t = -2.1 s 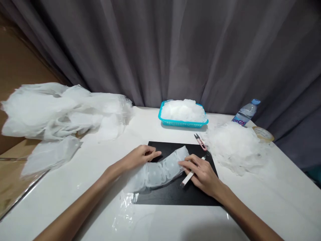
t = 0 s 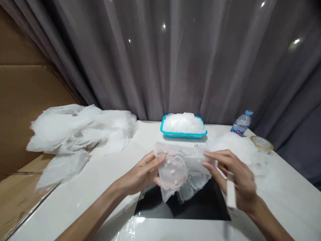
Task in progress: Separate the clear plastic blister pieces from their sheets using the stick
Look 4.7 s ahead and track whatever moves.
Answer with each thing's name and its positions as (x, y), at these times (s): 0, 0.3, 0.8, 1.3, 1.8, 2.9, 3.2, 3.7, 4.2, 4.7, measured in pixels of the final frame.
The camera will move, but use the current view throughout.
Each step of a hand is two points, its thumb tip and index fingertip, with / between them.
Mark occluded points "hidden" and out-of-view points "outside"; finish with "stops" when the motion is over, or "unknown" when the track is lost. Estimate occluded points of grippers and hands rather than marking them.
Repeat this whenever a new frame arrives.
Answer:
white stick tool: (231, 191) (215, 175) (203, 174) (211, 203) outside (210, 167) (207, 165) (205, 169) (206, 173) (204, 173)
clear plastic blister sheet: (182, 174) (188, 195) (189, 201) (187, 199) (184, 202) (174, 205) (174, 205) (172, 210) stops
left hand: (166, 156)/(176, 154) (172, 160)/(176, 151) (177, 166)/(171, 151) (176, 175)/(168, 148) (171, 181)/(171, 153) (186, 172)/(183, 156) (183, 169)/(179, 153) (184, 178)/(186, 159) (185, 178)/(184, 159) (185, 178)/(184, 159)
right hand: (209, 164)/(207, 154) (202, 159)/(198, 155) (195, 166)/(197, 164) (207, 220)/(203, 206) outside (211, 153)/(193, 164) (190, 166)/(193, 165) (189, 169)/(190, 171) (189, 172)/(190, 172) (188, 174)/(188, 174)

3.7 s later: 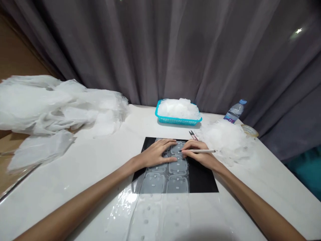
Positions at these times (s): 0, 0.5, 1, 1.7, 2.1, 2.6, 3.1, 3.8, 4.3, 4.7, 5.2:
white stick tool: (198, 151) (198, 156) (196, 156) (196, 156) (196, 156) (196, 160) (196, 165) (203, 158) (209, 161) (205, 168) (211, 171)
clear plastic blister sheet: (165, 189) (163, 186) (162, 187) (163, 188) (163, 189) (163, 189) (163, 189) (165, 190) (165, 193) (165, 195) (166, 195)
small clear plastic blister piece: hidden hidden hidden hidden hidden hidden hidden (182, 146) (182, 149) (179, 153) (178, 154)
left hand: (177, 160)/(179, 144) (178, 161)/(177, 144) (178, 161)/(177, 144) (179, 161)/(178, 143) (179, 161)/(178, 143) (179, 160)/(179, 143) (179, 161)/(179, 143) (179, 161)/(178, 140) (182, 152)/(183, 146) (183, 151)/(182, 149) (182, 150)/(180, 150)
right hand: (183, 151)/(184, 154) (183, 155)/(183, 155) (181, 157)/(181, 157) (182, 157)/(182, 157) (182, 157)/(183, 158) (183, 158)/(182, 159) (184, 160)/(180, 160) (190, 143)/(185, 143) (190, 152)/(183, 145) (187, 155)/(185, 155) (191, 157)/(190, 161)

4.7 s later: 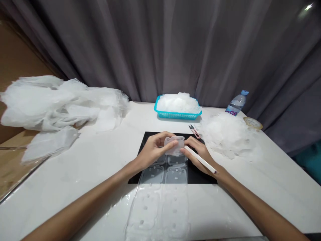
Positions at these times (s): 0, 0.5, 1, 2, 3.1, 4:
white stick tool: (200, 159) (206, 162) (203, 162) (202, 149) (211, 162) (205, 147)
small clear plastic blister piece: (175, 145) (173, 146) (172, 152) (160, 139) (175, 153) (173, 144)
left hand: (178, 143)/(178, 141) (176, 142)/(175, 142) (180, 148)/(178, 149) (163, 127)/(159, 129) (178, 143)/(175, 145) (169, 142)/(168, 141)
right hand: (183, 147)/(181, 147) (186, 149)/(185, 153) (184, 149)/(181, 151) (193, 138)/(191, 140) (187, 146)/(186, 151) (182, 134)/(183, 141)

